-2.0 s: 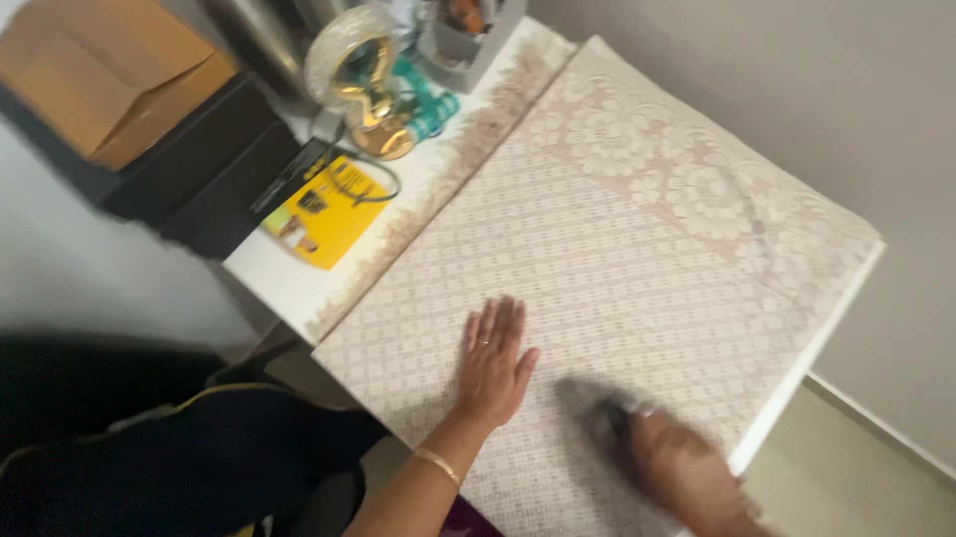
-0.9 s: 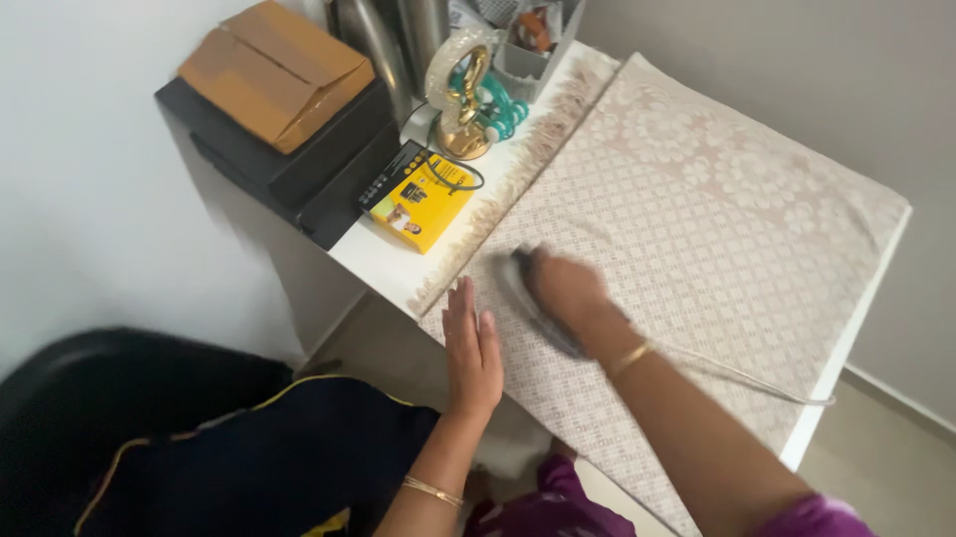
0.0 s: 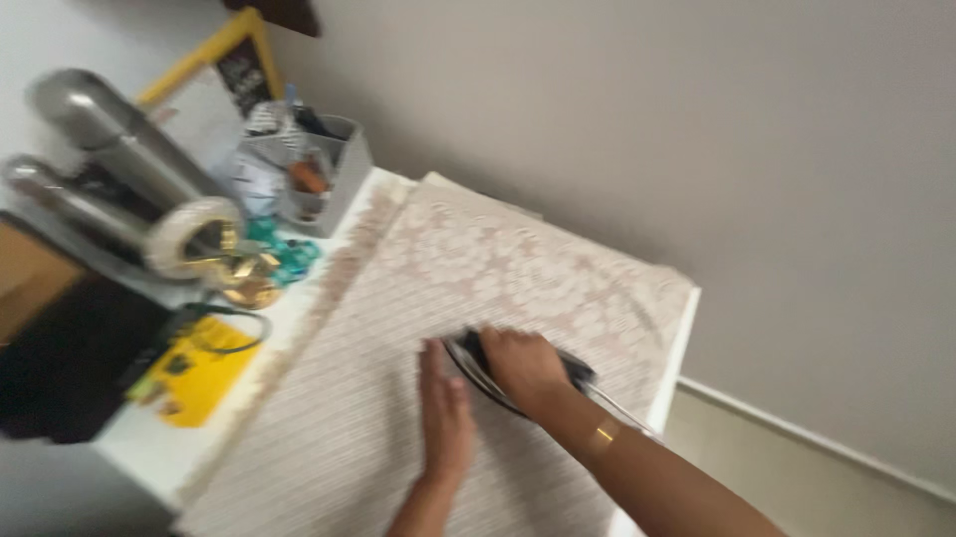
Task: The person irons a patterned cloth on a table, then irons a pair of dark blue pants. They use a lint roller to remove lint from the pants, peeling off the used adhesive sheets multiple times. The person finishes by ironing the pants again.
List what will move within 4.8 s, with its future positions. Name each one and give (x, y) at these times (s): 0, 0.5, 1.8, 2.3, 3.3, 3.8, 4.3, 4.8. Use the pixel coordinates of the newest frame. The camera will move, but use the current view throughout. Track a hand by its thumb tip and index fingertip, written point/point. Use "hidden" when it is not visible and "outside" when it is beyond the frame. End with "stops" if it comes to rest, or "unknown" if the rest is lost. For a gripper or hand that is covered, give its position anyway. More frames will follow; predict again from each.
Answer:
black electric iron: (511, 373) (636, 325) (536, 324) (536, 324) (557, 398) (407, 410) (580, 386) (588, 253)
left hand: (459, 378)/(434, 341) (526, 213)/(516, 198) (407, 405)/(379, 379) (447, 419)/(409, 395) (446, 384)/(423, 358) (273, 488)/(239, 461) (366, 460)/(339, 425) (496, 459)/(473, 409)
right hand: (495, 359)/(493, 337) (637, 309)/(640, 301) (540, 210)/(540, 225) (538, 220)/(513, 212) (551, 387)/(540, 355) (371, 402)/(390, 387) (557, 370)/(573, 354) (594, 271)/(606, 250)

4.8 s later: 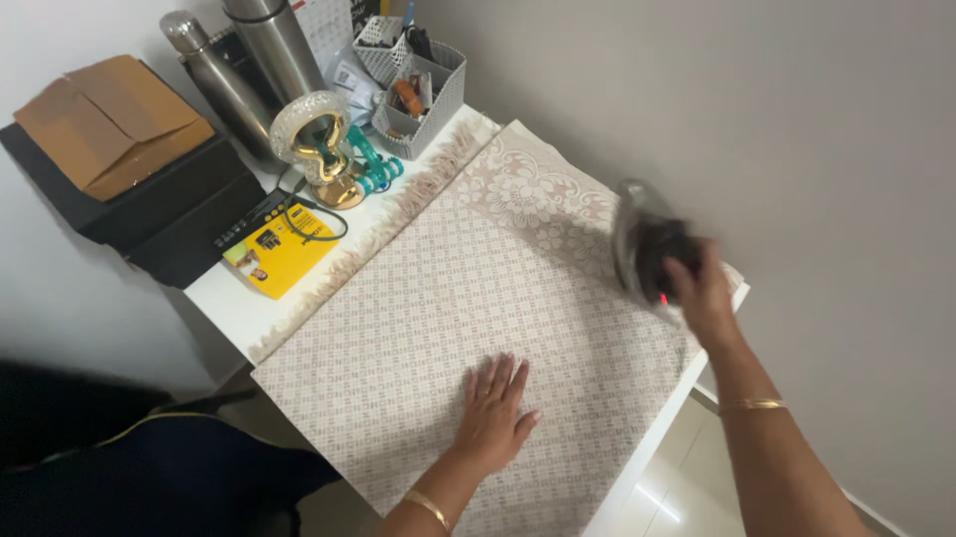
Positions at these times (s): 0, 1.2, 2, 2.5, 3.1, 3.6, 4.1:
black electric iron: (651, 251) hidden hidden (737, 254) stops
dark blue pants: (172, 480) (172, 480) outside outside (281, 232) (339, 197) (348, 209)
left hand: (537, 412)/(521, 363) (154, 468)/(86, 473) outside unknown
right hand: (667, 262)/(681, 246) (474, 351)/(475, 335) (161, 532)/(136, 477) outside/(344, 479) (710, 490)/(711, 473) (671, 297)/(681, 291) (640, 412)/(676, 395)

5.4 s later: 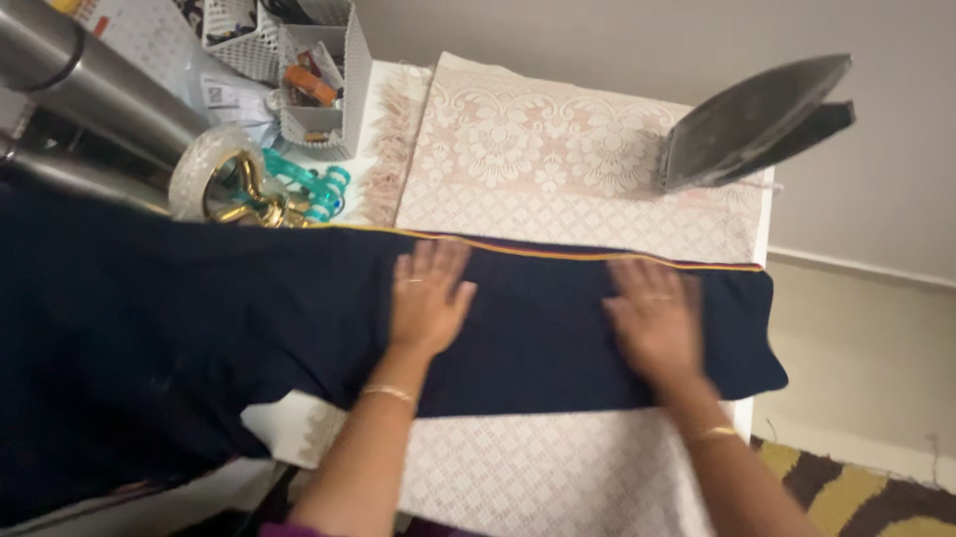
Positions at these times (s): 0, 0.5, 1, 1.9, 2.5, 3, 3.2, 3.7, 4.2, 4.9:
black electric iron: (754, 127) (754, 127) (702, 106) (569, 343) (507, 281) (460, 310) (503, 325) (635, 319) (736, 330) (661, 326)
left hand: (469, 287)/(460, 247) (460, 282)/(449, 245) (473, 390)/(456, 348) (446, 407)/(445, 390) (440, 419)/(440, 407) (437, 418)/(437, 411) (439, 419)/(441, 408) (518, 291)/(502, 257) (550, 291)/(526, 261) (517, 272)/(517, 276)
right hand: (615, 304)/(623, 265) (733, 281)/(737, 266) (716, 105)/(720, 83) (569, 336)/(575, 317) (501, 283)/(512, 264) (453, 299)/(460, 285) (509, 317)/(520, 304) (643, 301)/(670, 296) (748, 313)/(777, 316) (672, 319)/(695, 309)

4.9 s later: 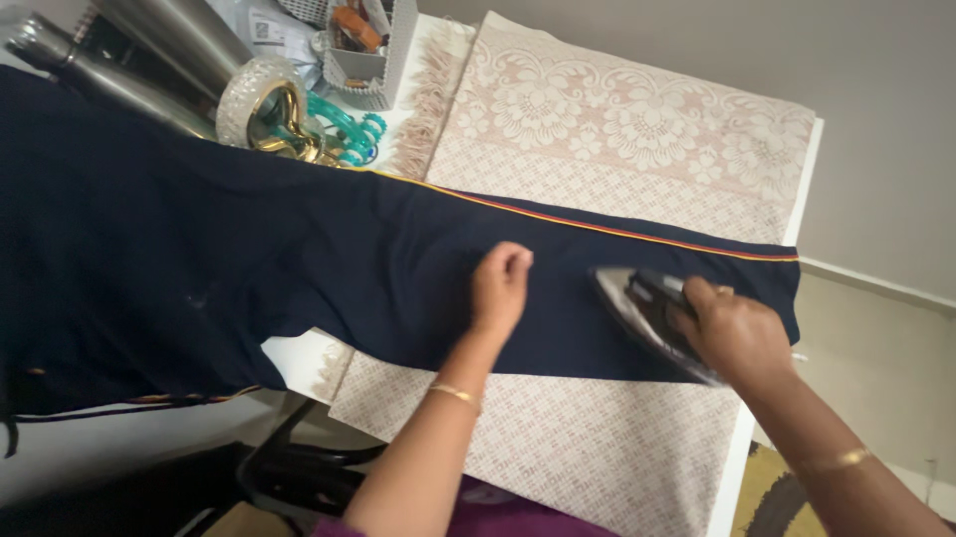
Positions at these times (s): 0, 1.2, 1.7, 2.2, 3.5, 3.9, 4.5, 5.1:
black electric iron: (662, 322) (548, 351) (405, 398) (536, 351) (674, 132) (652, 177) stops
left hand: (523, 251)/(523, 255) (258, 495)/(261, 467) (331, 325)/(325, 323) (478, 336)/(455, 300) (550, 328)/(537, 278) (538, 331)/(511, 286) (436, 480)/(397, 440) (136, 504)/(41, 497)
right hand: (674, 316)/(699, 308) (590, 330)/(603, 316) (475, 348)/(481, 331) (606, 307)/(623, 297) (708, 161)/(725, 136) (674, 210)/(686, 193) (497, 378)/(495, 338) (437, 413)/(440, 380)

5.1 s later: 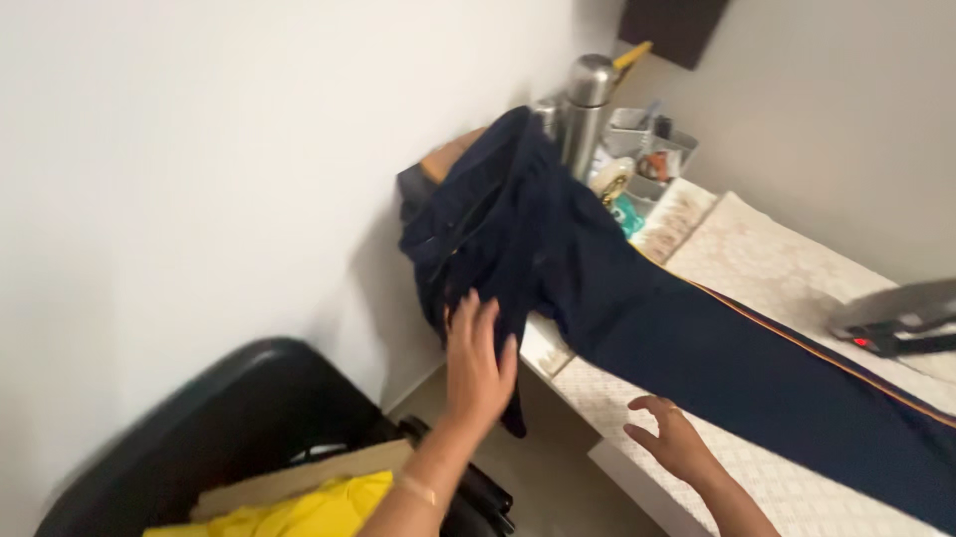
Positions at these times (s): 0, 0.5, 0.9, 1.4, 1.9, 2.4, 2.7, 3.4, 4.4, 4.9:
dark blue pants: (605, 291) (591, 276) (600, 279) (543, 355) (728, 378) (658, 351) (768, 312) stops
left hand: (511, 339)/(490, 303) (524, 187)/(502, 161) (475, 166)/(478, 161) (424, 255)/(409, 188) (795, 252)/(795, 235) (593, 414)/(584, 373) outside/(562, 531) outside unknown
right hand: (630, 428)/(635, 407) (768, 373)/(781, 346) (774, 342)/(789, 335) (922, 507)/(947, 507) (877, 488)/(911, 475) (654, 429)/(663, 391) (657, 423)/(668, 385) outside outside unknown

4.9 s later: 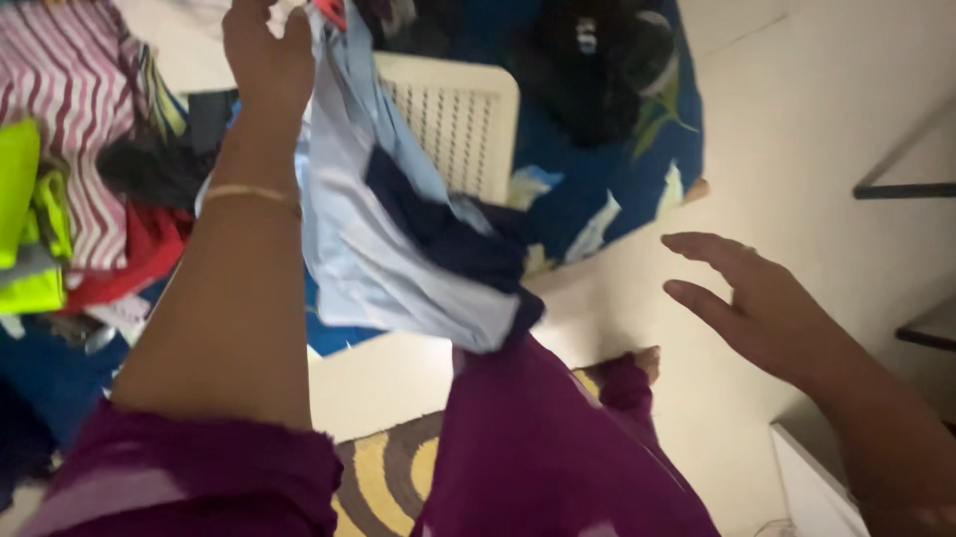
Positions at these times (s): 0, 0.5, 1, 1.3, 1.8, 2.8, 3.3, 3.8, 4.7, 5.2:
red lint roller: (329, 12) (251, 46) (846, 423) outside outside outside outside outside outside outside
left hand: (299, 11)/outside (336, 62)/(282, 56) (771, 467)/(787, 430) outside outside outside outside outside outside outside
right hand: (677, 290)/(676, 244) (714, 307)/(717, 267) outside outside outside outside outside outside outside unknown

